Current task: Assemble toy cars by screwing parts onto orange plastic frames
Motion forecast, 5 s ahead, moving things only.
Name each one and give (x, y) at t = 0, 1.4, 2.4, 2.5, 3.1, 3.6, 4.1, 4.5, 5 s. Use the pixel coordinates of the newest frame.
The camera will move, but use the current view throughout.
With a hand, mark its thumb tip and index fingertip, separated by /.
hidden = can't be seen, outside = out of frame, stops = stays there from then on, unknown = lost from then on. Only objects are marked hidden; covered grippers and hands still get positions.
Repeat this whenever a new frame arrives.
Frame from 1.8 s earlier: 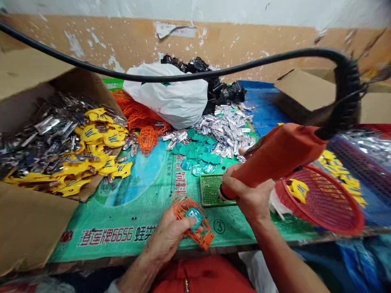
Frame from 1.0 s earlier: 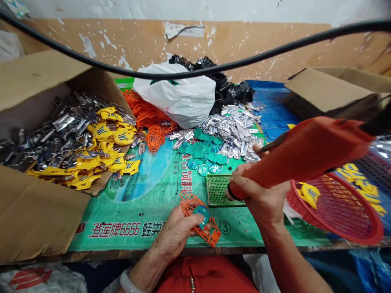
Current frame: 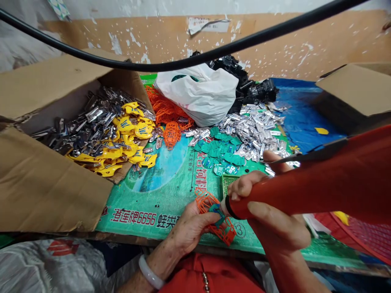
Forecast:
orange electric screwdriver: (318, 183) (366, 165) (337, 173) (334, 175) (352, 184) (328, 187) (324, 185) (329, 191) (340, 191)
orange toy car frame with teal insert: (216, 218) (216, 215) (216, 215) (216, 215) (214, 213) stops
left hand: (224, 216)/(220, 208) (223, 215)/(222, 208) (223, 215)/(222, 210) (223, 215)/(222, 209) (217, 208)/(215, 199) stops
right hand: (254, 203)/(270, 153) (266, 183)/(279, 173) (253, 188)/(260, 190) (252, 189)/(259, 193) (278, 192)/(308, 149) (258, 199)/(283, 157) (259, 198)/(279, 156) (250, 202)/(268, 163) (254, 203)/(278, 161)

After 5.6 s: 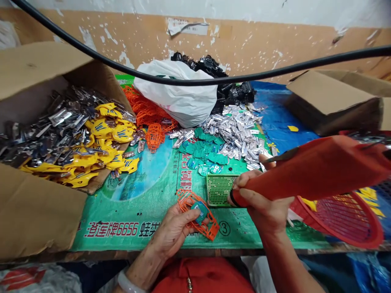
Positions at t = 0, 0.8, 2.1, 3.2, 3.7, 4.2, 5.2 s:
orange electric screwdriver: (312, 171) (306, 175) (268, 195) (262, 217) (280, 155) (277, 64) (277, 64)
orange toy car frame with teal insert: (199, 215) (199, 215) (197, 212) (195, 215) (190, 221) (167, 210) (157, 216)
left hand: (203, 211)/(201, 204) (201, 209)/(199, 202) (197, 206)/(200, 201) (197, 208)/(199, 205) (193, 215)/(196, 199) (167, 204)/(173, 191) (153, 208)/(159, 189)
right hand: (240, 187)/(256, 163) (234, 187)/(240, 188) (233, 202)/(248, 160) (209, 222)/(229, 181) (235, 165)/(245, 162) (190, 158)/(186, 148) (165, 173)/(159, 167)

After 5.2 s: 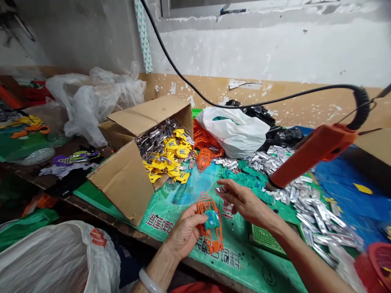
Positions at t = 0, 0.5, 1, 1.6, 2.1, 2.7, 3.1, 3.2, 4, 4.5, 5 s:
orange toy car frame with teal insert: (211, 225) (213, 229) (217, 230) (227, 227) (241, 221) (246, 229) (250, 233) (249, 234) (244, 233) (240, 239) (249, 239)
long silver toy car side piece: (220, 190) (233, 211) (232, 229) (234, 231) (244, 242) (256, 254) (262, 250) (262, 251) (255, 259) (251, 264) (248, 262)
left hand: (211, 217)/(213, 203) (211, 220)/(213, 206) (225, 225)/(218, 216) (228, 228)/(234, 218) (234, 249)/(255, 228) (238, 259)/(270, 245) (238, 262)/(272, 254) (239, 263)/(274, 255) (237, 259)/(257, 265) (233, 262)/(251, 249) (239, 249)/(248, 255)
right hand: (221, 191)/(215, 185) (239, 209)/(231, 207) (227, 234)/(229, 224) (236, 232)/(234, 231) (251, 245)/(252, 236) (261, 261)/(263, 255) (263, 261)/(266, 257) (261, 262)/(265, 257) (256, 252)/(252, 246) (256, 261)/(249, 260) (266, 267)/(263, 264)

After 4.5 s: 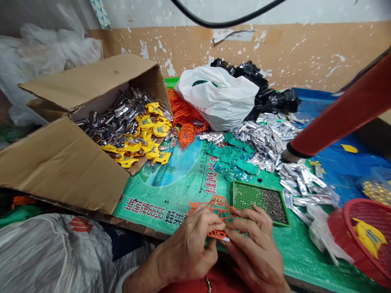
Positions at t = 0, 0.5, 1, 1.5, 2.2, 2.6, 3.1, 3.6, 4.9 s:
orange electric screwdriver: (345, 110) (345, 110) (345, 110) (345, 110) (345, 110) (341, 103) (353, 164) (350, 172) (326, 195)
orange toy car frame with teal insert: (215, 216) (224, 215) (222, 214) (211, 220) (207, 227) (210, 226) stops
long silver toy car side piece: (224, 238) (221, 237) (217, 235) (213, 234) (211, 216) (215, 216) (217, 218) stops
left hand: (207, 237)/(224, 225) (212, 226)/(220, 231) (213, 228)/(221, 238) (210, 234)/(217, 242) (216, 218)/(211, 222) (220, 218)/(213, 226) (222, 220)/(220, 225) (222, 218)/(219, 225) (224, 223)/(222, 220)
right hand: (230, 235)/(223, 234) (240, 238)/(236, 236) (236, 236)/(232, 236) (221, 237)/(224, 243) unknown

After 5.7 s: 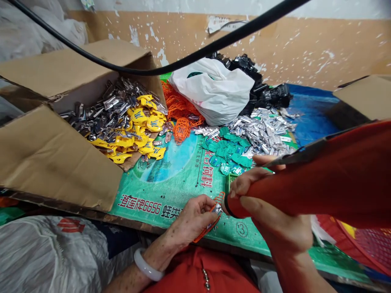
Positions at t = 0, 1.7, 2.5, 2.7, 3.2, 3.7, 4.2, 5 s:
orange electric screwdriver: (318, 181) (354, 173) (389, 176) (365, 184) (329, 200) (338, 197) (329, 198) (307, 193)
orange toy car frame with teal insert: (211, 218) (213, 214) (216, 209) (222, 220) (220, 209) (218, 199) (216, 203) (215, 198)
long silver toy car side piece: (216, 210) (216, 208) (219, 218) (208, 236) (216, 223) (224, 210) (217, 202) (218, 202)
left hand: (223, 216)/(219, 212) (221, 209)/(218, 208) (216, 222)/(220, 209) (214, 235)/(221, 226) (209, 211)/(213, 220) (224, 221)/(223, 218) (221, 213)/(220, 205) (218, 214)/(217, 215)
right hand: (241, 192)/(257, 166) (275, 175)/(286, 173) (304, 177)/(327, 166) (311, 189)/(337, 162) (367, 204)/(375, 143) (374, 190)/(370, 151) (328, 206)/(345, 145) (273, 200)/(288, 153)

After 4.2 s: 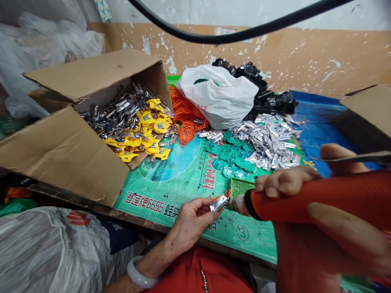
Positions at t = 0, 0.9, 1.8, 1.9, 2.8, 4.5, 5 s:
orange electric screwdriver: (324, 199) (296, 191) (290, 203) (293, 204) (334, 137) (343, 106) (343, 106)
orange toy car frame with teal insert: (217, 204) (216, 199) (214, 200) (214, 200) (210, 188) (176, 187) (179, 195)
long silver toy car side piece: (219, 203) (219, 203) (218, 207) (217, 207) (210, 205) hidden hidden
small chrome toy car part: hidden hidden hidden hidden hidden (170, 129) (187, 152)
left hand: (222, 214)/(221, 206) (219, 215)/(218, 215) (220, 215)/(216, 218) (219, 215)/(215, 218) (211, 210)/(214, 210) (164, 189)/(166, 185) (177, 191)/(174, 186)
right hand: (318, 202)/(336, 150) (270, 198)/(285, 156) (245, 207)/(267, 173) (243, 208)/(264, 175) (268, 154)/(278, 152) (161, 147)/(161, 141) (185, 153)/(183, 141)

